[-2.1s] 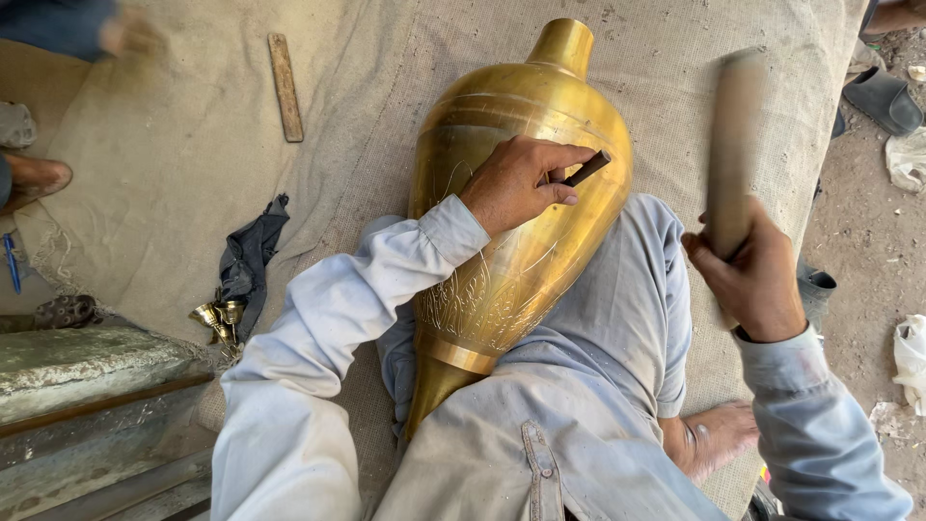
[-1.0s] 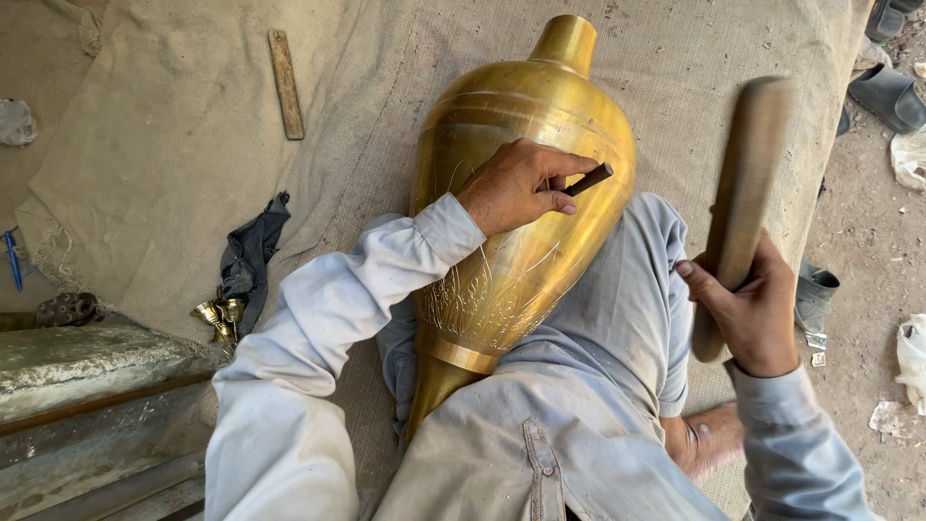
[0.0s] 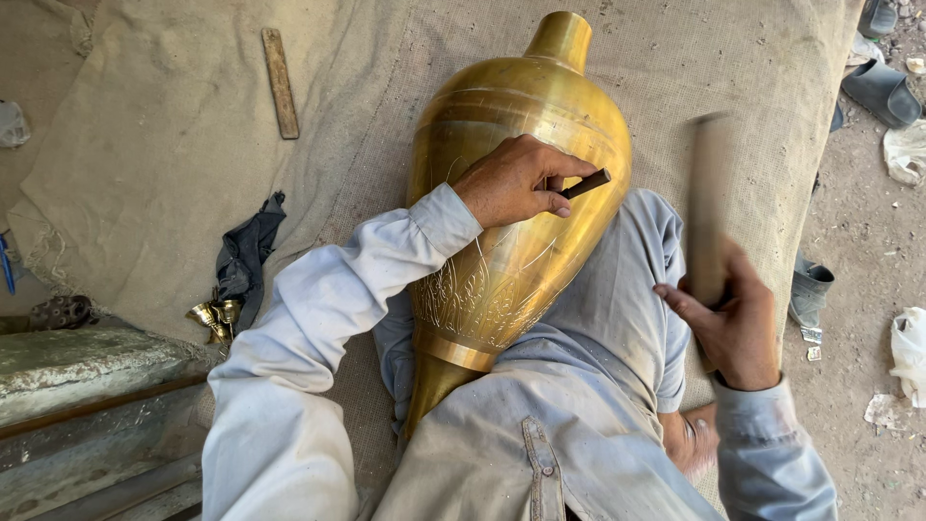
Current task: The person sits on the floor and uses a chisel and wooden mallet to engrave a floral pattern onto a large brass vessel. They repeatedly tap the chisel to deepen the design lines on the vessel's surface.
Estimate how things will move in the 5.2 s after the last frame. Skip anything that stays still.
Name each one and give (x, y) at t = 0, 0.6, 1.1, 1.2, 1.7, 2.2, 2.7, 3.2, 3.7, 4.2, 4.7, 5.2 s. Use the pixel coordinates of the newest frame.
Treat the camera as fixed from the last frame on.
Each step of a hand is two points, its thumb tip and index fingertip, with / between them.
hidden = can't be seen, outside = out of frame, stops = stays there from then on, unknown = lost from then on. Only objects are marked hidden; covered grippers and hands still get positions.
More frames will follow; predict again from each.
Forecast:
small metal chisel: (582, 187) (581, 194) (582, 201) (584, 204) (582, 212) (385, 149) (394, 205) (400, 218) (380, 186) (484, 130) (491, 130) (499, 131)
wooden mallet stick: (708, 243) (705, 258) (714, 287) (659, 285) (668, 290) (709, 285) hidden hidden hidden (736, 245) (676, 92) (623, 46)
left hand: (570, 217)/(601, 172) (564, 222)/(599, 181) (565, 229)/(603, 188) (562, 228)/(600, 193) (560, 234)/(598, 204) (394, 145)/(386, 121) (401, 186)/(412, 185) (404, 203)/(405, 201) (392, 187)/(377, 173) (501, 134)/(479, 109) (510, 130)/(480, 103) (517, 133)/(482, 98)
right hand: (659, 293)/(700, 241) (669, 299)/(707, 248) (660, 316)/(704, 283) (632, 334)/(677, 281) (642, 330)/(686, 285) (691, 292)/(721, 282) (657, 87)/(595, 92) (653, 97)/(621, 111) (672, 285)/(689, 277) (718, 229)/(730, 234) (658, 118)/(630, 55) (565, 62)/(534, 30)

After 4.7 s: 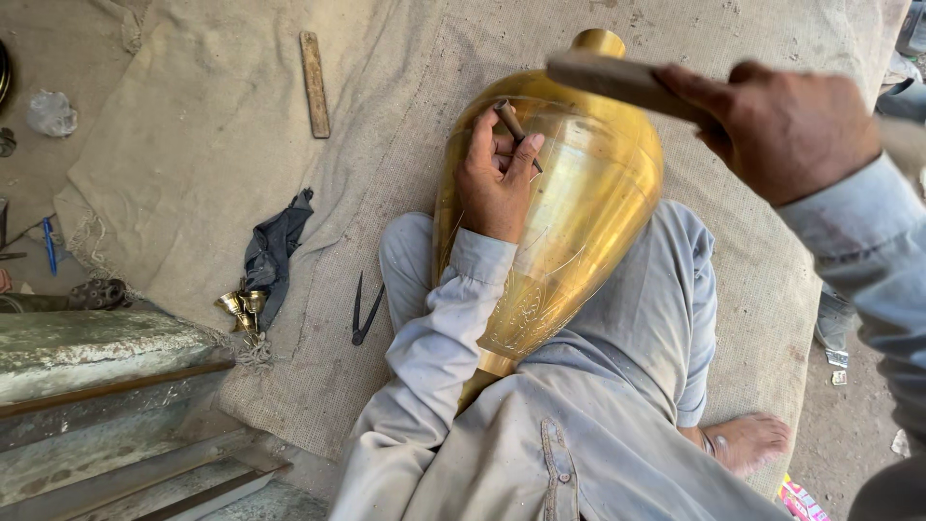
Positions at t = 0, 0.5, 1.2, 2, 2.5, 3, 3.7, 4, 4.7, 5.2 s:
small metal chisel: (519, 136) (527, 137) (541, 136) (553, 141) (558, 147) (564, 150) (566, 158) (563, 158) (560, 169) (554, 171)
wooden mallet stick: (709, 104) (660, 57) (654, 58) (662, 78) (663, 113) (670, 115) (670, 120) (677, 124) (659, 137) (661, 115)
left hand: (539, 137)/(510, 109) (546, 139)/(512, 105) (561, 141)/(538, 99) (570, 156)/(555, 102) (575, 161)/(567, 105) (576, 167)/(573, 111) (577, 177)/(577, 120) (574, 177)/(572, 121) (573, 185)/(570, 131) (570, 188)/(559, 137)
right hand: (688, 130)/(664, 67) (600, 72)/(572, 39) (624, 103)/(599, 46) (664, 125)/(653, 53) (664, 134)/(665, 56) (669, 156)/(663, 78) (672, 166)/(678, 90) (666, 161)/(676, 71) (663, 176)/(656, 103) (661, 168)/(657, 94)

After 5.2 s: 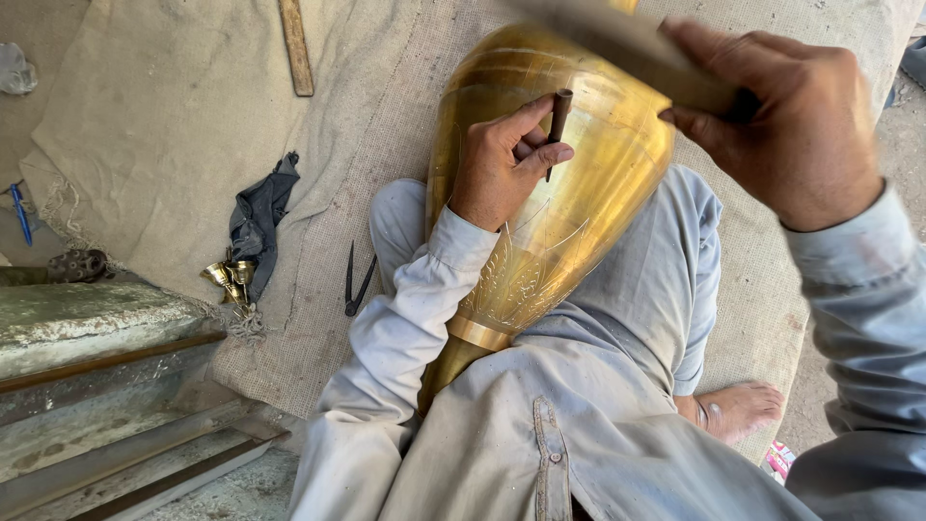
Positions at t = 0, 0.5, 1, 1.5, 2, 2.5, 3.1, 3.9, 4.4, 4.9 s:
small metal chisel: (556, 133) (548, 140) (547, 149) (542, 156) (558, 113) (633, 155) (631, 149) (629, 131) (625, 121) (618, 121)
wooden mallet stick: (677, 69) (657, 84) (666, 96) (637, 60) (669, 209) (666, 261) (747, 227) (720, 163) (782, 135) (709, 142)
left hand: (572, 152)/(561, 95) (568, 157)/(549, 101) (567, 162)/(543, 115) (559, 168)/(533, 126) (569, 135)/(565, 76) (618, 175)/(674, 146) (620, 168)/(669, 145) (611, 156)/(658, 115) (615, 151)/(653, 96) (611, 153)/(639, 99)
right hand: (674, 130)/(674, 45) (641, 123)/(633, 29) (644, 131)/(622, 53) (636, 128)/(628, 36) (622, 249)/(650, 230) (624, 284)/(657, 273) (666, 248)/(688, 247) (680, 208)/(710, 208) (695, 181)/(728, 175) (694, 188)/(729, 169)

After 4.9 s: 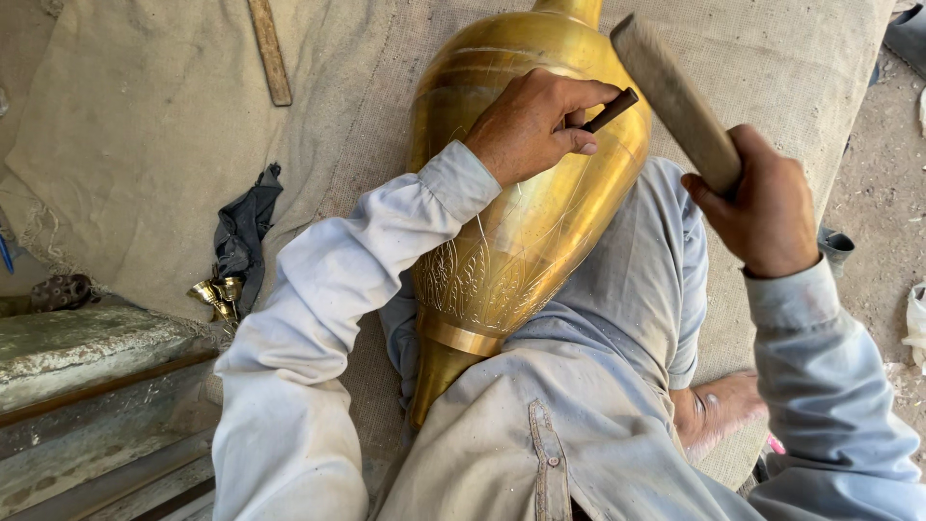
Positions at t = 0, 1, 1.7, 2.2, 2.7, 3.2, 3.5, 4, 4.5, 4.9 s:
small metal chisel: (600, 117) (593, 121) (593, 125) (590, 132) (590, 138) (591, 147) (589, 151) (589, 162) (588, 170) (588, 173)
wooden mallet stick: (694, 133) (761, 114) (721, 119) (692, 145) (716, 160) (694, 187) (707, 189) (751, 198) (675, 220) (733, 232)
left hand: (595, 150)/(621, 94) (596, 149)/(611, 89) (590, 156)/(607, 98) (588, 164)/(609, 108) (585, 172)/(610, 112) (586, 179)/(617, 122) (581, 184)/(613, 126) (580, 192)/(620, 136) (577, 198)/(616, 150) (573, 202)/(614, 157)
right hand: (681, 181)/(715, 159) (682, 171)/(712, 156) (680, 173)/(713, 156) (684, 202)/(710, 186) (688, 214)/(715, 206) (676, 226)/(705, 216) (668, 238)/(699, 226) (664, 242)/(695, 239) (662, 254)/(692, 258) (658, 259)/(691, 259)

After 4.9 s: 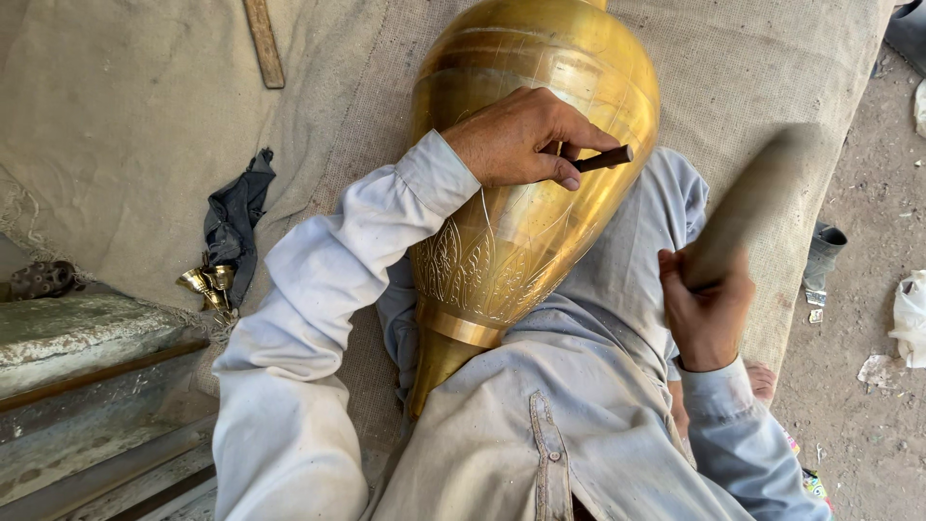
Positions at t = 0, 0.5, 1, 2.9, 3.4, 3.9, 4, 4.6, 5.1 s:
small metal chisel: (592, 162) (380, 146) hidden (495, 75) (506, 72) (514, 70) (517, 73) (528, 80) (534, 84)
wooden mallet stick: (735, 224) (696, 135) (714, 105) hidden hidden outside outside (647, 9) (656, 8)
left hand: (576, 191)/(619, 146) (388, 121)/(395, 115) (420, 136)/(430, 139) (514, 74)/(478, 33) (525, 74)/(491, 27) (535, 78)/(512, 25) (535, 80)/(515, 28) (545, 94)/(529, 30) (550, 101)/(541, 37)
right hand: (659, 251)/(691, 251) (651, 127)/(648, 122) (674, 109)/(668, 105) unknown

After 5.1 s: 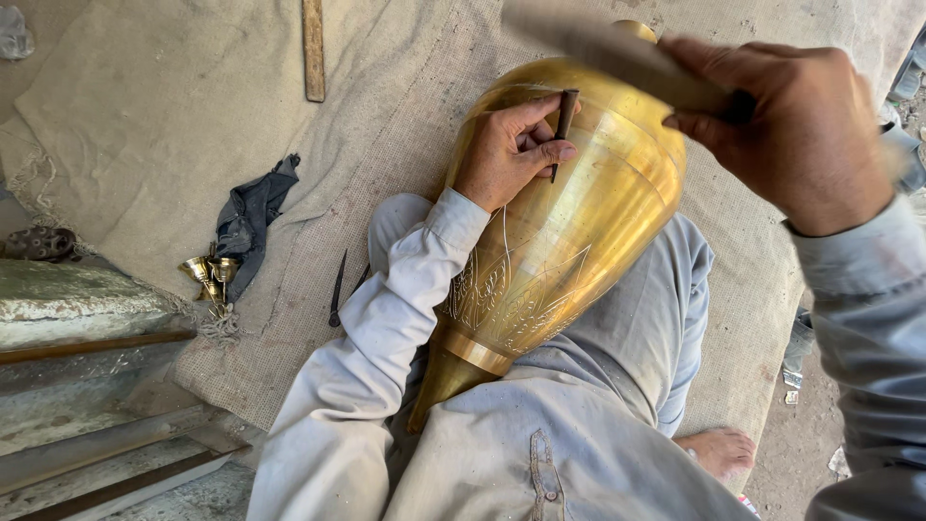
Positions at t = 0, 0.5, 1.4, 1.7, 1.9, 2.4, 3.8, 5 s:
small metal chisel: (561, 135) (563, 138) (564, 143) (563, 148) (561, 150) (560, 155) (540, 175) (628, 179)
wooden mallet stick: (687, 84) (702, 89) (689, 100) (695, 122) (688, 124) (687, 114) (667, 112) (719, 295)
left hand: (575, 152)/(574, 95) (573, 157)/(573, 102) (576, 162)/(577, 107) (574, 167)/(573, 112) (574, 169)/(572, 113) (571, 173)/(569, 119) (555, 180)/(541, 138) (615, 197)/(666, 164)
right hand: (669, 121)/(675, 37) (670, 144)/(663, 72) (669, 155)/(668, 80) (680, 150)/(686, 87) (669, 153)/(672, 75) (664, 141)/(672, 58) (629, 142)/(610, 74) (658, 305)/(704, 289)

